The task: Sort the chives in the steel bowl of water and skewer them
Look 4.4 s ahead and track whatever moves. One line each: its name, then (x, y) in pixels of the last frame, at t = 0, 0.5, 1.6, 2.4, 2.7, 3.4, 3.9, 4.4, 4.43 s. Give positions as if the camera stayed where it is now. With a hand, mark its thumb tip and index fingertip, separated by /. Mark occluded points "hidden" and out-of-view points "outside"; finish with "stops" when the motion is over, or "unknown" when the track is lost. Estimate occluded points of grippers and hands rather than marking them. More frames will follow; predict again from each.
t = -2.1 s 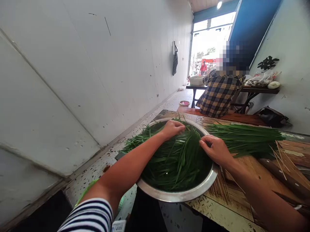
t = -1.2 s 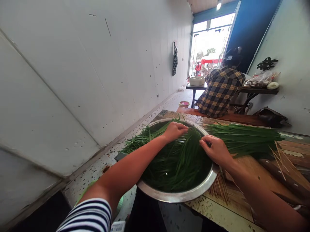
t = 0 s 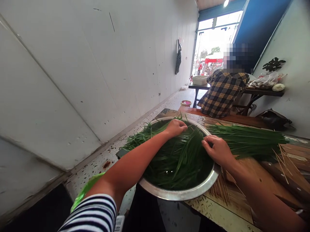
left hand: (187, 127)/(187, 128) (187, 128)/(189, 128) (188, 129)/(191, 129) (184, 128)/(184, 128) (185, 128)/(186, 128) (188, 127)/(189, 128) (189, 128)/(191, 129) (179, 127)/(177, 127) (179, 127)/(177, 127)

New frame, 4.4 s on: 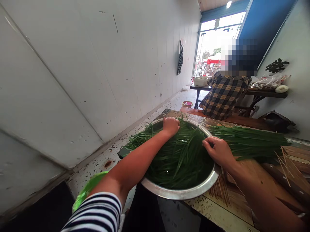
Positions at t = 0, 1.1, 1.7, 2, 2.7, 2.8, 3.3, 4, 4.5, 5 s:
left hand: (180, 128)/(178, 127) (188, 127)/(190, 127) (188, 127)/(190, 127) (188, 128)/(191, 127) (184, 134)/(185, 134) (185, 133)/(185, 134) (188, 127)/(189, 127) stops

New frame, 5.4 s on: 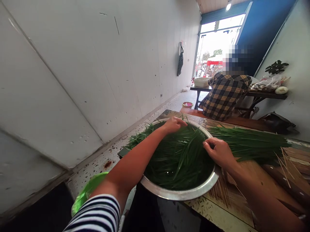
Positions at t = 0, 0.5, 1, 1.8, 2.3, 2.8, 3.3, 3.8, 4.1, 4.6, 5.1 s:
bunch of green chives on a bamboo skewer: (193, 153) (193, 153) (193, 153) (192, 153) (192, 153) (192, 153) (192, 152) (191, 152) (191, 150) (191, 150) (194, 144)
left hand: (183, 127)/(187, 127) (185, 133)/(187, 134) (188, 129)/(187, 129) (188, 128)/(188, 128) (190, 130)/(190, 129) (189, 130)/(190, 128) (190, 130)/(190, 128) (191, 134)/(194, 132) (192, 130)/(192, 131) (192, 133)/(191, 134) (177, 135)/(175, 136)
right hand: (204, 143)/(204, 147) (204, 143)/(203, 148) (204, 143)/(203, 148) (204, 143)/(203, 147) (204, 142)/(203, 147) (204, 142)/(203, 147) (204, 142)/(203, 147) (204, 142)/(203, 146) (203, 142)/(202, 147) (205, 140)/(203, 145) (211, 135)/(209, 141)

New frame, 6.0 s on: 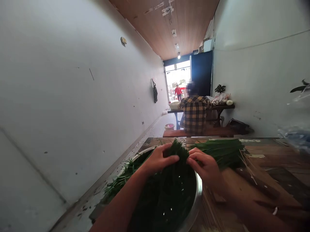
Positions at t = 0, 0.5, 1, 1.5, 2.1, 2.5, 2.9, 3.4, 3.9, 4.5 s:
bunch of green chives on a bamboo skewer: (175, 171) (173, 165) (173, 168) (174, 167) (178, 157) (172, 175) stops
left hand: (180, 159)/(182, 148) (176, 153)/(178, 150) (176, 154)/(176, 151) (173, 154)/(173, 149) (177, 174)/(180, 176) (153, 210)/(142, 208) (156, 151)/(157, 150) (154, 152)/(154, 152) (152, 150)/(153, 151) (162, 149)/(163, 148)
right hand: (187, 162)/(187, 169) (184, 160)/(181, 159) (189, 153)/(184, 154) (190, 155)/(184, 153) (198, 146)/(195, 146) (186, 161)/(186, 166) (184, 155)/(182, 152) (181, 156)/(180, 156) (181, 156)/(180, 157) (181, 155)/(179, 154)

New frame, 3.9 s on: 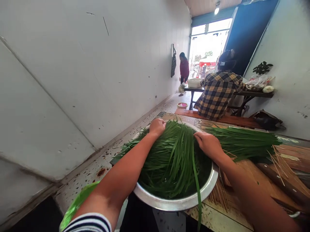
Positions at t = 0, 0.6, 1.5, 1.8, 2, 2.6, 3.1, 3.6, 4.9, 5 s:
left hand: (165, 123)/(166, 124) (176, 124)/(177, 124) (177, 126)/(178, 124) (177, 126)/(178, 123) (179, 127)/(180, 125) (173, 131)/(173, 130) (174, 128)/(173, 128) (177, 125)/(177, 125) (177, 127)/(180, 125) (169, 121)/(171, 119)

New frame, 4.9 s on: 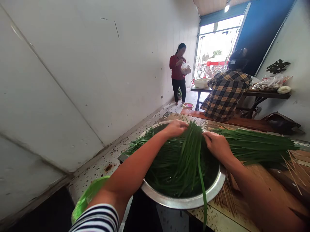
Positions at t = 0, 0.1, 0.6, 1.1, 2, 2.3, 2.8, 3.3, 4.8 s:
left hand: (183, 127)/(187, 125) (175, 120)/(177, 119) (175, 126)/(173, 125) (175, 121)/(174, 122) (183, 124)/(183, 126) (184, 125)/(183, 126) (182, 122)/(183, 124) (184, 123)/(184, 124) (185, 121)/(184, 124)

